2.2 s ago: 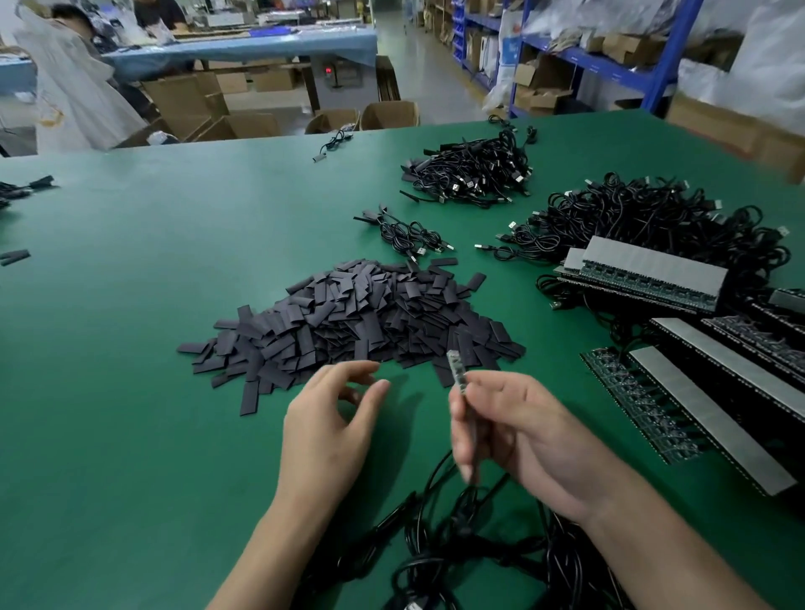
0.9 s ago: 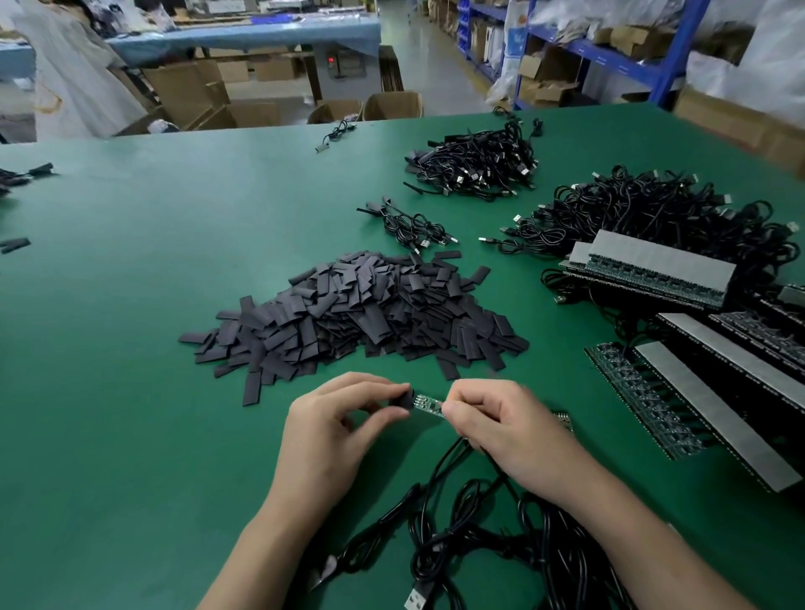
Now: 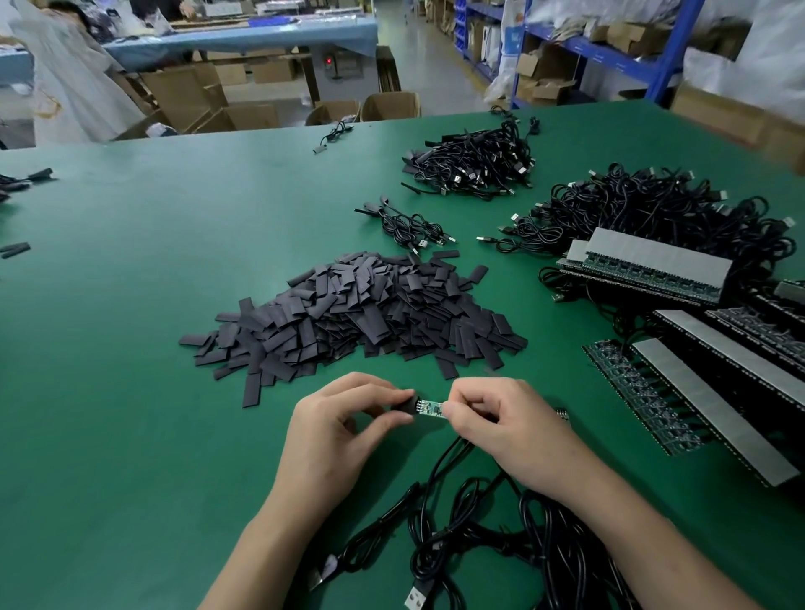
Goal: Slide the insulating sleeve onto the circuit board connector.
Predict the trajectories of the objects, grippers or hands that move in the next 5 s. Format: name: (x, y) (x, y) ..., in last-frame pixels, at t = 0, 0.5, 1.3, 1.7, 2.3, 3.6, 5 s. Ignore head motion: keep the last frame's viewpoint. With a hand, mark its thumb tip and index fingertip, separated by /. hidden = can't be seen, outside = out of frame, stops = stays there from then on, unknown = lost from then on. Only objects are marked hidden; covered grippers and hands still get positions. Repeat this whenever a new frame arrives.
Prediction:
small circuit board with black USB cable: (430, 407) (434, 413) (436, 410) (437, 411) (437, 421) (439, 411) (374, 368)
flat black insulating sleeve: (405, 404) (409, 415) (410, 407) (417, 411) (418, 420) (419, 395) (360, 359)
left hand: (408, 417)/(408, 397) (415, 424)/(420, 404) (408, 415)/(414, 392) (413, 418)/(421, 395) (419, 419)/(426, 405) (403, 399)/(402, 378) (344, 364)/(349, 350)
right hand: (442, 406)/(468, 436) (442, 407)/(470, 435) (440, 416)/(450, 434) (437, 418)/(442, 435) (444, 416)/(438, 443) (439, 408)/(433, 434) (435, 438)/(445, 452)

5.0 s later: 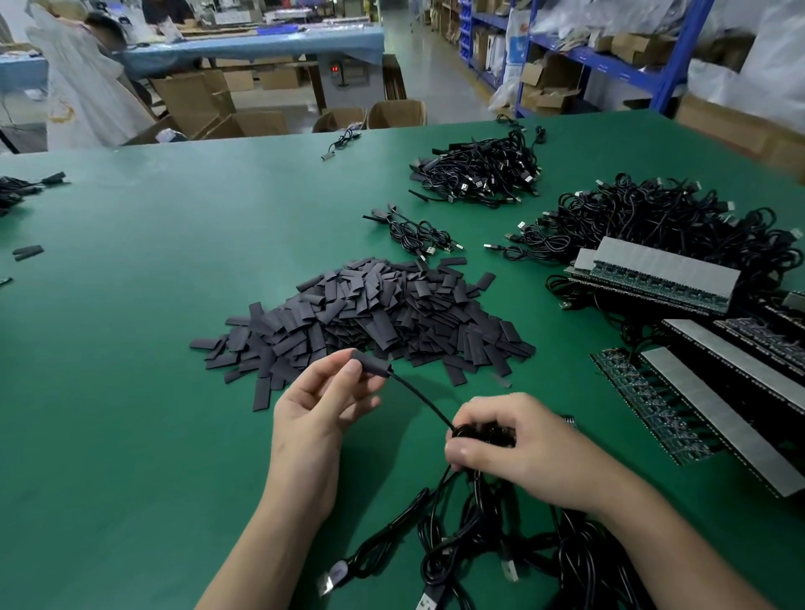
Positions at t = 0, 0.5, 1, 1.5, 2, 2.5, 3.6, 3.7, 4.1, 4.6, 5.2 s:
small circuit board with black USB cable: (391, 374) (481, 306) (394, 233) (412, 235) hidden hidden hidden hidden hidden hidden hidden
circuit board strip with attached cables: (566, 421) (566, 421) (566, 421) (504, 413) (476, 430) (477, 430) (480, 425) (483, 428) (482, 433) (485, 430) (500, 438)
small circuit board with black USB cable: hidden (481, 429) (481, 429) hidden hidden hidden hidden hidden hidden (457, 421) (474, 397)
small circuit board with black USB cable: hidden (470, 429) (470, 429) (473, 411) (440, 430) (441, 432) (442, 426) (442, 426) (437, 431) (436, 423) (451, 432)
left hand: (355, 369)/(359, 356) (460, 464)/(440, 449) (456, 469)/(441, 464) (447, 443)/(440, 457) (446, 420)/(445, 430) (444, 427)/(447, 445) (447, 420)/(447, 431) (447, 421)/(446, 429) (444, 415)/(442, 433) (442, 404)/(441, 423) (480, 397)/(469, 402)
right hand: (446, 443)/(455, 458) (466, 293)/(466, 307) (417, 234)/(415, 228) (466, 400)/(476, 410) (440, 436)/(445, 410) (445, 434)/(442, 409) (444, 425)/(451, 419) (442, 423)/(459, 434) (441, 426)/(457, 441) (446, 416)/(460, 432) (444, 421)/(428, 430)

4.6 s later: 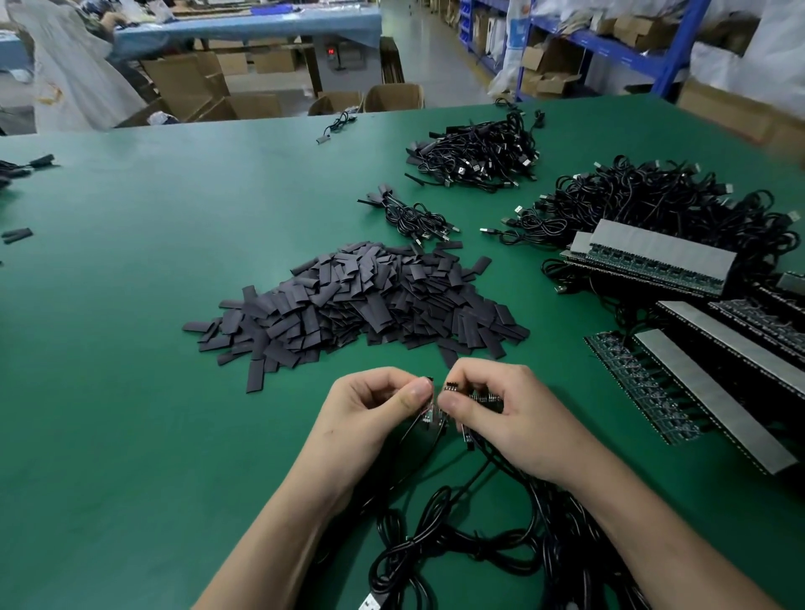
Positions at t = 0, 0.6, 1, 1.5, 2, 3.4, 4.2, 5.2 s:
circuit board strip with attached cables: (475, 405) (489, 412) (490, 425) stops
small circuit board with black USB cable: (449, 400) (464, 372) (471, 340) (583, 258) (463, 332) (448, 358) (448, 362) (442, 377)
flat black insulating sleeve: hidden hidden hidden hidden hidden (433, 385) (431, 386) (413, 376)
small circuit board with black USB cable: (429, 402) (444, 410) (453, 416) stops
left hand: (434, 383)/(433, 402) (471, 372)/(460, 378) (440, 301)/(453, 322) (419, 327)/(415, 306) (440, 328)/(429, 309) (433, 402)/(425, 394) (440, 394)/(439, 374) (423, 385)/(421, 369)
right hand: (438, 395)/(452, 411) (436, 401)/(421, 409) (469, 356)/(458, 380) (575, 272)/(557, 295) (469, 341)/(467, 368) (446, 373)/(439, 379) (446, 380)/(439, 382) (456, 369)/(458, 403)

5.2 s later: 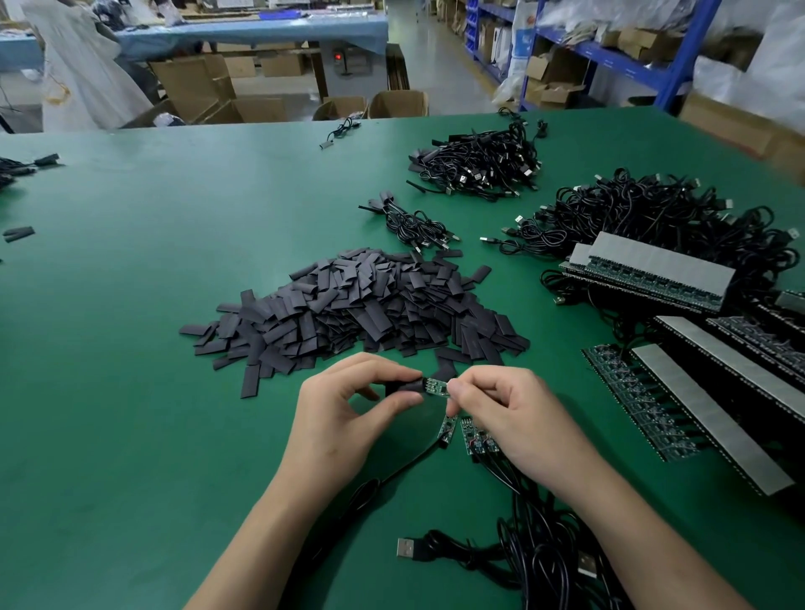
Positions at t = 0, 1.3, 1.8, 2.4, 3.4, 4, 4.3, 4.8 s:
small circuit board with black USB cable: (436, 387) (438, 408) (441, 409) (447, 395) (443, 397) (409, 371) (458, 267) (409, 175)
flat black insulating sleeve: (407, 386) (416, 407) (419, 407) (431, 379) (429, 377) (390, 356) (449, 248) (383, 167)
small circuit board with black USB cable: (447, 429) (447, 429) (447, 429) (447, 429) (447, 429) (447, 429) (447, 429) (436, 407)
left hand: (417, 395)/(416, 379) (434, 415)/(435, 398) (439, 412)/(435, 390) (413, 382)/(414, 358) (419, 382)/(420, 364) (382, 359)/(371, 348) (421, 384)/(420, 381) (464, 443)/(463, 410)
right hand: (452, 380)/(452, 415) (440, 398)/(442, 428) (440, 400)/(442, 420) (447, 388)/(435, 402) (442, 394)/(437, 395) (455, 425)/(457, 430) (487, 332)/(486, 353) (420, 180)/(424, 181)

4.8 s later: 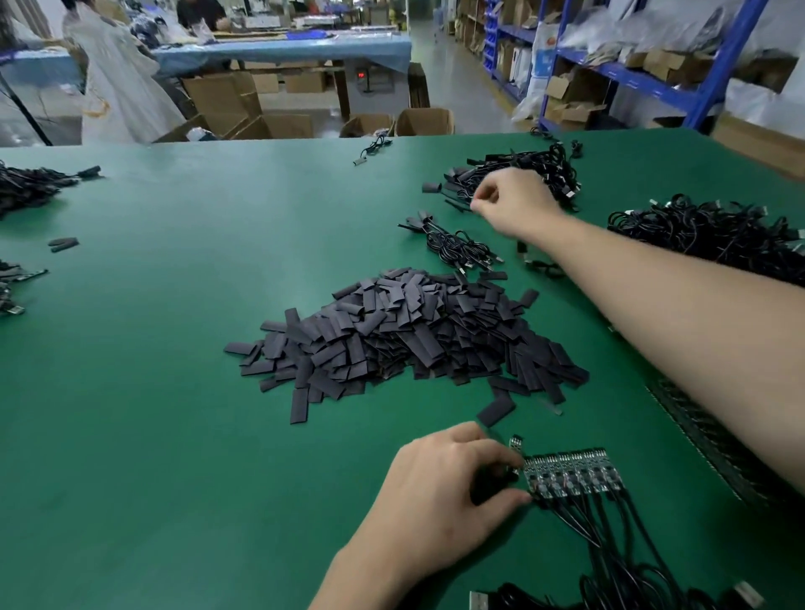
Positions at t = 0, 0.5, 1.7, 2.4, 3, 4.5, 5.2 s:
small circuit board with black USB cable: (463, 197) (454, 245) hidden hidden hidden hidden hidden
small circuit board with black USB cable: (516, 450) (517, 447) (553, 394) (544, 419) (529, 421) (523, 440) (523, 445)
flat black insulating sleeve: (496, 410) (496, 410) (505, 420) (507, 430) (477, 415) (484, 436) (486, 439)
left hand: (538, 487)/(530, 448) (487, 452)/(506, 448) (497, 423)/(491, 412) (500, 440)/(502, 422) (485, 423)/(481, 405) (490, 448)/(490, 423) (494, 451)/(494, 429)
right hand: (471, 203)/(474, 203) (514, 374)/(518, 386) (543, 388)/(549, 427) (535, 419)/(521, 427) (540, 413)/(522, 445) (518, 424)/(524, 465) (516, 429)/(524, 470)

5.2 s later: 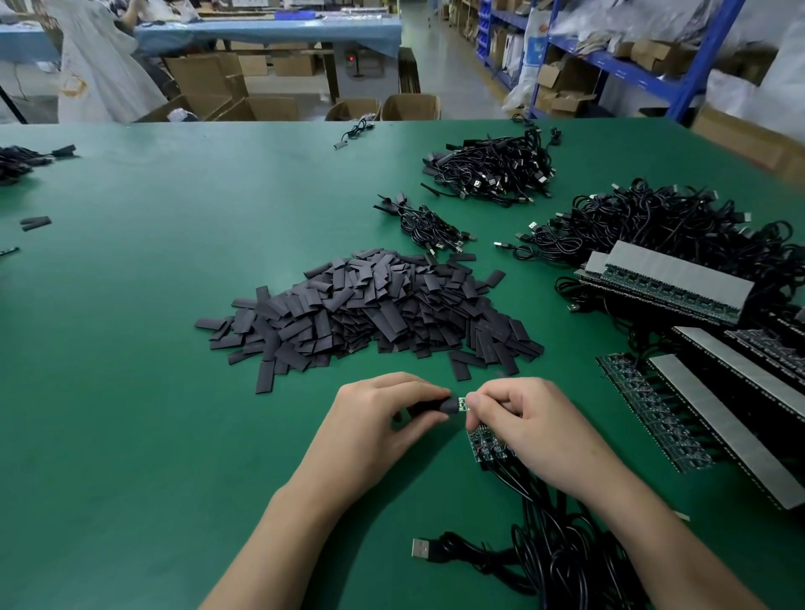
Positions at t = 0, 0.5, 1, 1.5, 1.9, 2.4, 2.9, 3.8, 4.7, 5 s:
circuit board strip with attached cables: (493, 444) (493, 444) (493, 444) (493, 444) (493, 444) (493, 444) (493, 444) (506, 424) (512, 425) (517, 431)
small circuit board with black USB cable: (463, 404) (464, 397) (462, 406) (469, 389) (462, 394) (457, 257) (420, 208) (451, 228) stops
flat black insulating sleeve: (439, 405) (437, 399) (442, 406) (450, 375) (450, 379) (440, 240) (399, 195) hidden hidden hidden
small circuit board with black USB cable: (478, 443) (478, 443) (478, 443) (478, 443) (478, 443) (478, 443) (478, 443) (463, 426) (464, 417) (452, 399)
left hand: (446, 415)/(447, 396) (445, 404)/(447, 389) (452, 408)/(451, 392) (436, 384)/(431, 356) (432, 373)/(437, 360) (431, 377)/(420, 337) (512, 473)/(484, 407) (472, 416)/(464, 423) (468, 402)/(471, 410) (455, 394)/(455, 400)
right hand: (466, 395)/(472, 432) (471, 396)/(470, 412) (465, 407)/(467, 426) (470, 391)/(461, 405) (459, 399)/(454, 410) (480, 296)/(480, 312) (424, 203)/(433, 200) (472, 420)/(471, 413) (472, 420)/(468, 415) (473, 404)/(470, 390)

